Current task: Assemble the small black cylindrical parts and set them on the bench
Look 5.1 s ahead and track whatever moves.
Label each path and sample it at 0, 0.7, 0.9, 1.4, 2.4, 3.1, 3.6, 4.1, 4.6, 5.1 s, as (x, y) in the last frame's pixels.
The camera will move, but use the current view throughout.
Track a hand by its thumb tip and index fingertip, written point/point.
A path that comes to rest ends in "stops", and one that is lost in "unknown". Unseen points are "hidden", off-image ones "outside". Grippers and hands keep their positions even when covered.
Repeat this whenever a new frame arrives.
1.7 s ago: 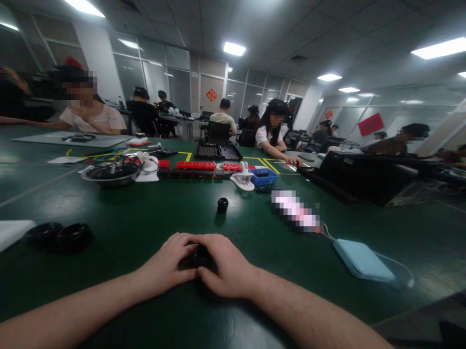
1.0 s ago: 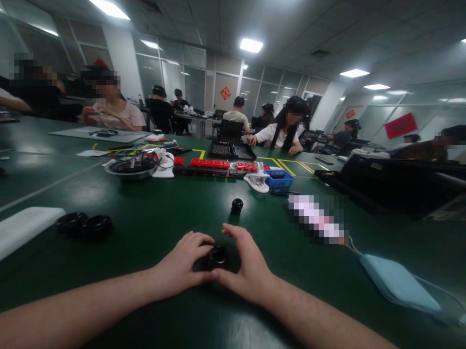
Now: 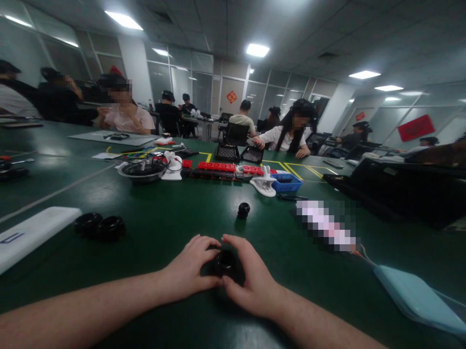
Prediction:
black cylindrical sleeve: (226, 262) (227, 263) (230, 261) (231, 262) (228, 264) (232, 265) (219, 272) (227, 269) stops
right hand: (196, 275)/(194, 236) (188, 276)/(192, 238) (196, 273)/(193, 238) (195, 273)/(197, 233) (191, 275)/(193, 238) (196, 271)/(193, 233) (182, 294)/(181, 241) (197, 280)/(196, 229) (195, 282)/(192, 233) (194, 279)/(190, 234)

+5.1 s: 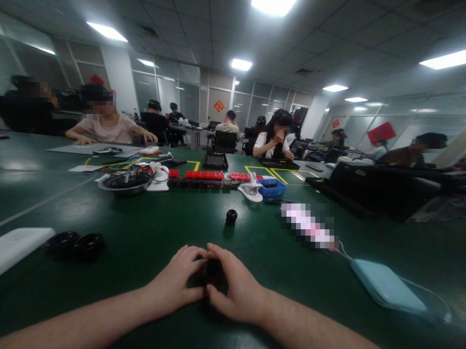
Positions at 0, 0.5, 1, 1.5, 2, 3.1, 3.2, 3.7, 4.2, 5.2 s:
wide black ring housing: (198, 278) (199, 277) (200, 276) (199, 276) (199, 273) (65, 270) (58, 272) (30, 282) stops
black cylindrical sleeve: (213, 272) (214, 267) (216, 267) (213, 268) (216, 263) (228, 246) (229, 249) (203, 331) (40, 228) (79, 244)
left hand: (176, 288)/(184, 266) (176, 287)/(184, 266) (176, 287)/(184, 266) (177, 288)/(184, 268) (176, 283)/(183, 263) outside (45, 292)/(52, 269) outside/(182, 315) outside (62, 252)/(38, 223)
right hand: (181, 289)/(176, 243) (181, 284)/(179, 243) (183, 284)/(179, 242) (176, 286)/(178, 243) (180, 277)/(182, 242) (187, 262)/(192, 228) (193, 267)/(191, 235) outside/(153, 314) (182, 305)/(175, 265) (183, 275)/(176, 253)

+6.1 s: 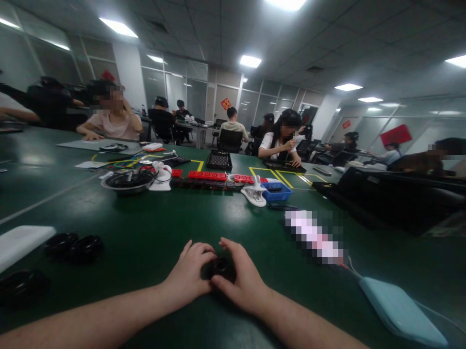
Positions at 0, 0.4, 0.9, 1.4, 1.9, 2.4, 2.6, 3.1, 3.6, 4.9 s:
small black cylinder: (221, 266) (222, 269) (221, 273) (222, 274) (223, 273) (225, 272) (225, 272) (224, 274) (224, 271) (223, 275)
right hand: (187, 279)/(191, 242) (190, 281)/(185, 252) (187, 282)/(184, 249) (182, 290)/(183, 251) (182, 287)/(186, 251) (187, 278)/(189, 249) (191, 280)/(186, 251) (186, 285)/(181, 257) (192, 279)/(190, 247) (187, 283)/(185, 263)

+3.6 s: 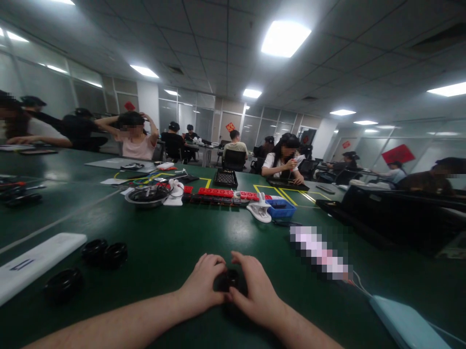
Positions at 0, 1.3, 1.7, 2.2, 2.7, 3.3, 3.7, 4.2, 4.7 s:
right hand: (203, 287)/(201, 255) (199, 291)/(197, 271) (197, 290)/(201, 271) (199, 290)/(197, 269) (201, 289)/(195, 268) (205, 286)/(199, 268) (202, 284)/(201, 269) (196, 288)/(199, 268) (198, 289)/(199, 265)

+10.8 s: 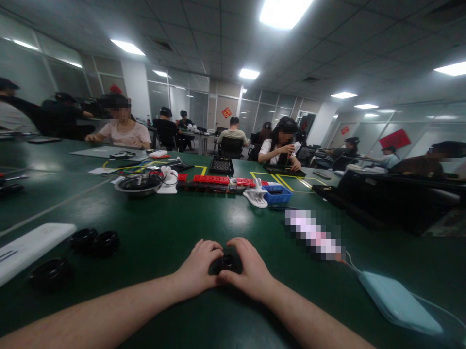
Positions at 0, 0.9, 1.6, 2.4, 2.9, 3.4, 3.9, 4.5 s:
right hand: (192, 273)/(195, 247) (198, 268)/(193, 250) (197, 271)/(195, 247) (197, 270)/(194, 255) (194, 271)/(196, 256) (195, 269)/(195, 254) (196, 266)/(199, 239) (194, 269)/(199, 239)

